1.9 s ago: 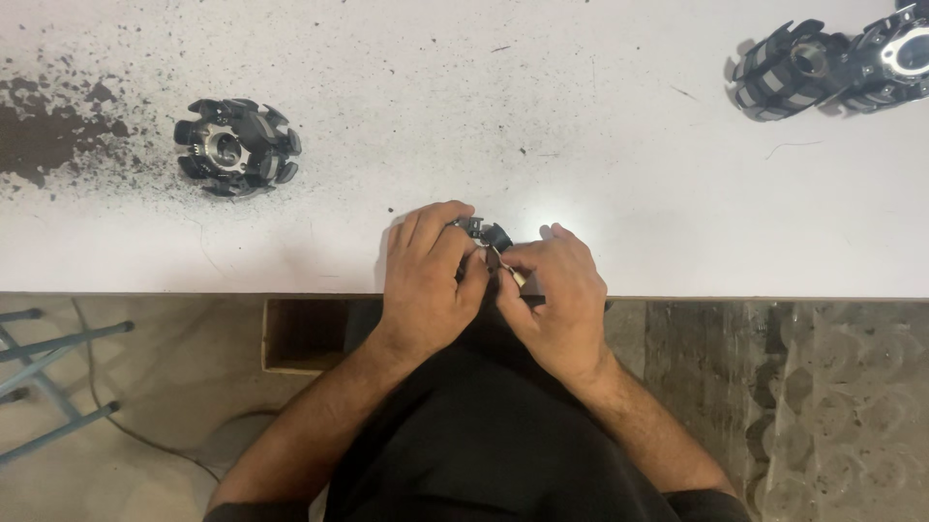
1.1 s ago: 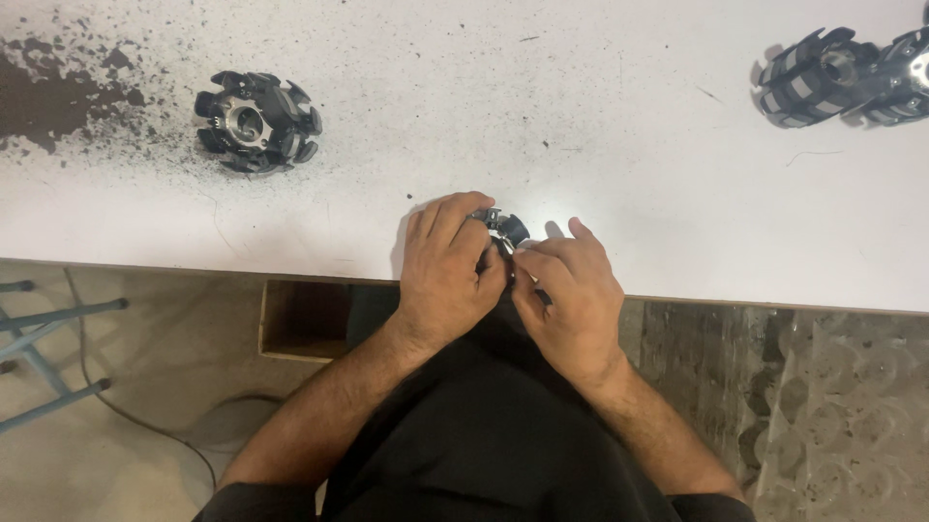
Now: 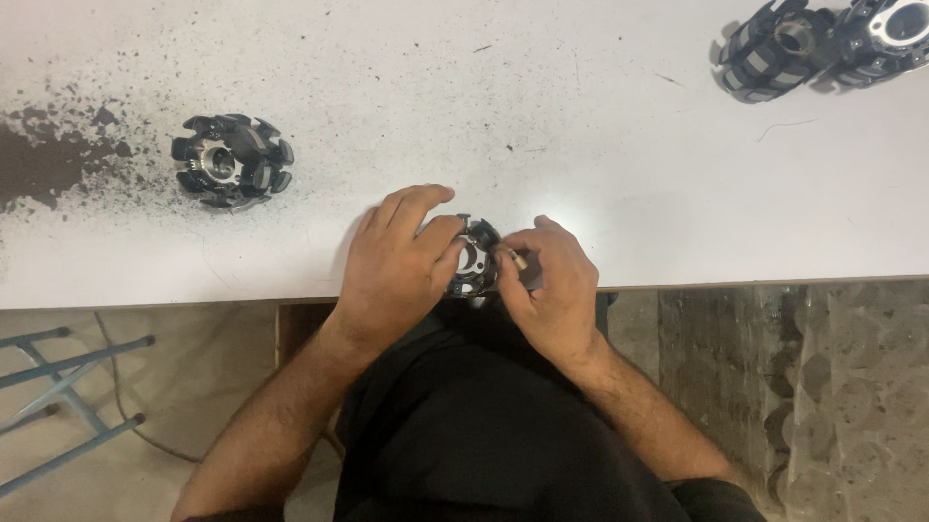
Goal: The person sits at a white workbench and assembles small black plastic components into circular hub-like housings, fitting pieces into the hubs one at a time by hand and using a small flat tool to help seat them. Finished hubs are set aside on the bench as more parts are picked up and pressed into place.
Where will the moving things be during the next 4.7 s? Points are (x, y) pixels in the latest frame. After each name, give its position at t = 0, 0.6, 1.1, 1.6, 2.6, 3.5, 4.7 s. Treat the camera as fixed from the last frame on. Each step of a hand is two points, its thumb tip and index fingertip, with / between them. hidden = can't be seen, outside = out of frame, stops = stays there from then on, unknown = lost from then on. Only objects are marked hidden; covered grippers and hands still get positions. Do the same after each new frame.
black hub with metal centre: (467, 258) (461, 264) (455, 265) (448, 264) (443, 273) (450, 281) (644, 181)
black hub with metal centre: (224, 161) (224, 161) (224, 161) (224, 161) (224, 161) (224, 161) (445, 253)
small flat blade tool with pale handle: (515, 258) (496, 275) (477, 273) (460, 276) (418, 290) (405, 301) (487, 302)
left hand: (459, 241)/(456, 223) (440, 245)/(439, 226) (427, 250)/(423, 239) (413, 254)/(407, 245) (377, 286)/(368, 269) (379, 302)/(368, 288) (427, 296)/(419, 267)
right hand: (502, 254)/(510, 242) (485, 273)/(491, 262) (468, 277)/(468, 263) (453, 277)/(452, 263) (417, 291)/(410, 288) (408, 308)/(402, 307) (488, 310)/(499, 298)

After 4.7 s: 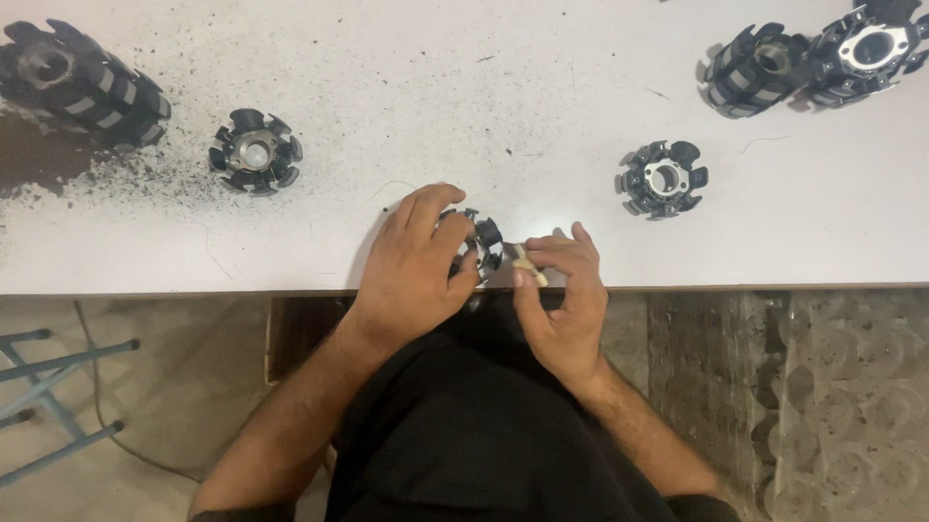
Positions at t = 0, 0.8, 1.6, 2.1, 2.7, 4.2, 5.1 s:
small flat blade tool with pale handle: (524, 262) (485, 251) (485, 252) (494, 250) (503, 248) (500, 241) (514, 244)
left hand: (472, 256)/(467, 229) (460, 243)/(453, 231) (448, 241)/(440, 232) (462, 236)/(453, 225) (459, 238)/(455, 221) (463, 236)/(456, 215) (474, 228)/(467, 221)
right hand: (523, 271)/(536, 257) (477, 251)/(481, 236) (475, 253)/(479, 238) (485, 250)/(493, 235) (494, 252)/(504, 235) (490, 243)/(500, 228) (504, 244)/(513, 229)

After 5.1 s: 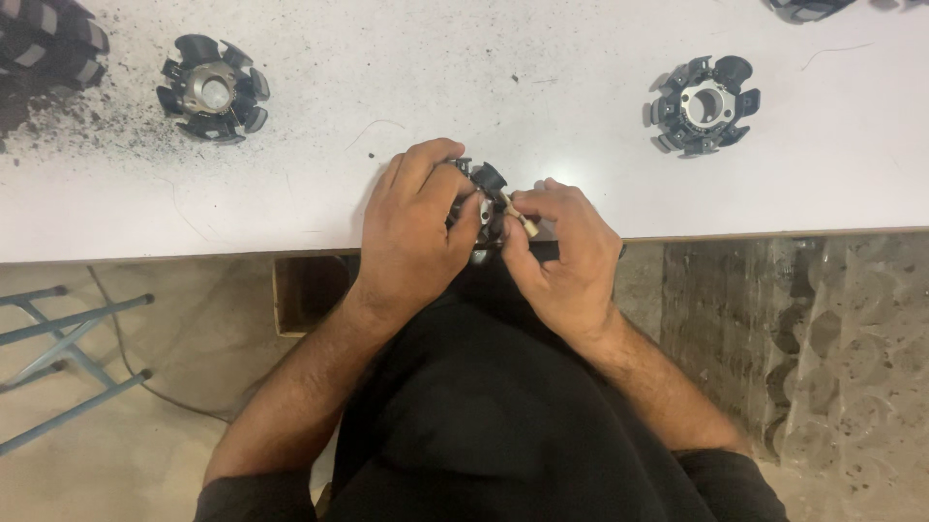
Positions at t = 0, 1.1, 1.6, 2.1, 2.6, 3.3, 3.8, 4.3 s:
black hub with metal centre: (467, 204) (462, 195) (458, 195) (463, 213) (481, 218) (484, 228) (485, 226) (477, 225)
small flat blade tool with pale handle: (521, 219) (507, 218) (481, 216) (519, 214) (547, 221) (514, 250) (509, 251) (473, 245)
left hand: (474, 199)/(464, 191) (456, 197)/(455, 187) (449, 201)/(448, 186) (447, 179)/(453, 164) (466, 204)/(468, 186) (458, 216)/(457, 199) (444, 231)/(446, 202) (433, 238)/(429, 217)
right hand: (509, 219)/(520, 202) (496, 215)/(501, 202) (479, 214)/(477, 202) (506, 206)/(519, 197) (532, 212)/(546, 205) (502, 246)/(508, 237) (498, 246)/(505, 238) (474, 247)/(470, 239)

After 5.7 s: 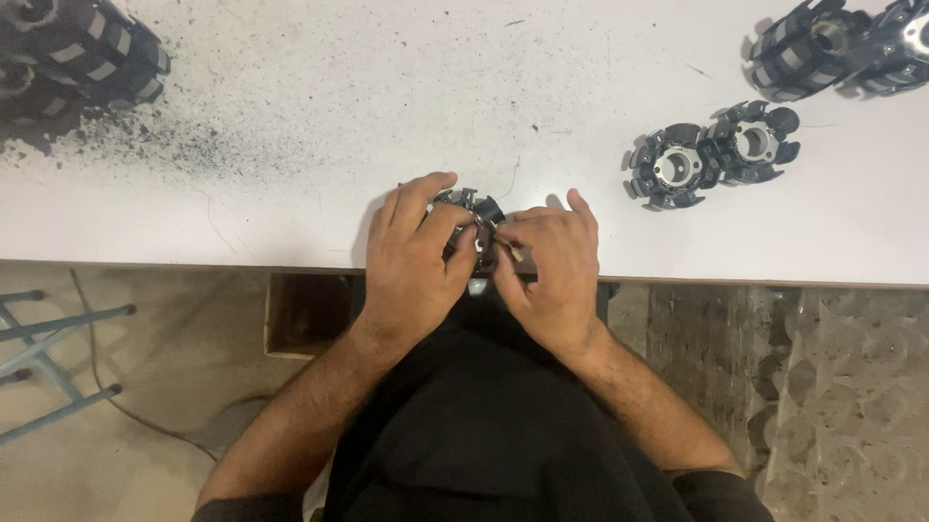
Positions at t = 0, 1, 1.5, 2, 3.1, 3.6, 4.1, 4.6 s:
left hand: (472, 235)/(466, 219) (464, 225)/(458, 220) (460, 233)/(450, 214) (468, 242)/(467, 226) (462, 224)/(456, 219) (462, 233)/(456, 229) (434, 227)/(427, 218) (466, 226)/(472, 204)

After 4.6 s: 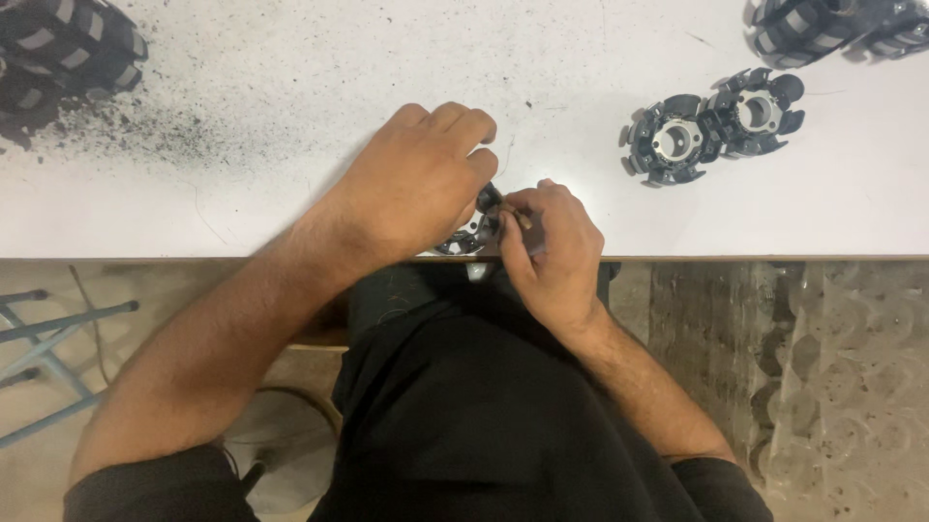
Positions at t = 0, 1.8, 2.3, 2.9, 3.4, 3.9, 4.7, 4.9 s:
black hub with metal centre: (462, 215) (507, 212) (682, 159) (696, 170) stops
black hub with metal centre: hidden hidden (56, 21) (488, 229) (509, 235) (509, 262) (502, 250) (504, 249)
stack of black hubs: (87, 43) (87, 43) (127, 72) (199, 123) stops
small flat blade tool with pale handle: (520, 219) (515, 227) (696, 164) (609, 227) (560, 257) (562, 272) (543, 268) (544, 267)
left hand: (463, 198)/(469, 175) (430, 237)/(422, 225) (126, 61)/outside (493, 273)/(512, 148) (514, 248)/(506, 217) (518, 258)/(517, 244) (508, 259)/(507, 243) (512, 246)/(504, 239)
right hand: (507, 213)/(515, 201) (507, 224)/(505, 212) (688, 167)/(703, 161) (603, 237)/(626, 226) (553, 256)/(565, 242) (549, 269)/(560, 258) (530, 266)/(540, 255) (534, 264)/(541, 253)

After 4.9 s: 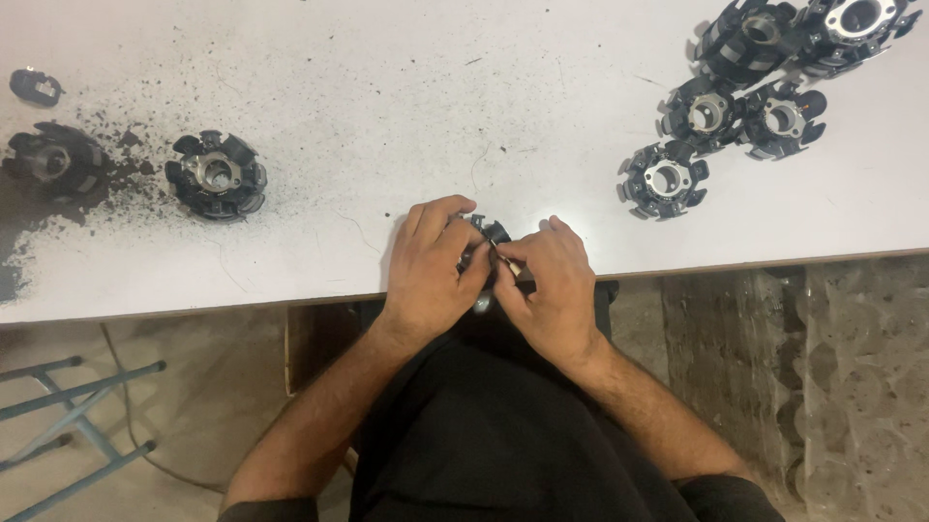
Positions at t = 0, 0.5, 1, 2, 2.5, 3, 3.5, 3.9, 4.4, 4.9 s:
black hub with metal centre: (475, 254) (474, 252) (476, 260) (508, 272) (506, 274) (505, 276) (501, 273) (489, 272) (486, 271) (469, 274)
small flat blade tool with pale handle: (509, 265) (511, 267) (528, 263) (543, 257) (540, 258) (541, 260) (527, 278) (517, 277) (511, 274) (492, 282)
left hand: (483, 251)/(475, 246) (476, 252)/(469, 250) (470, 250)/(467, 220) (498, 266)/(498, 246) (495, 270)/(497, 246) (495, 273)/(496, 257) (480, 260)/(476, 246) (471, 259)/(464, 250) (465, 262)/(458, 252) (442, 272)/(441, 249)
right hand: (502, 265)/(505, 253) (501, 268)/(505, 253) (517, 260)/(522, 250) (529, 255)/(536, 244) (526, 256)/(533, 247) (527, 259)/(533, 247) (515, 280)/(521, 266) (505, 279)/(509, 263) (500, 275)/(501, 262) (483, 281)/(482, 268)

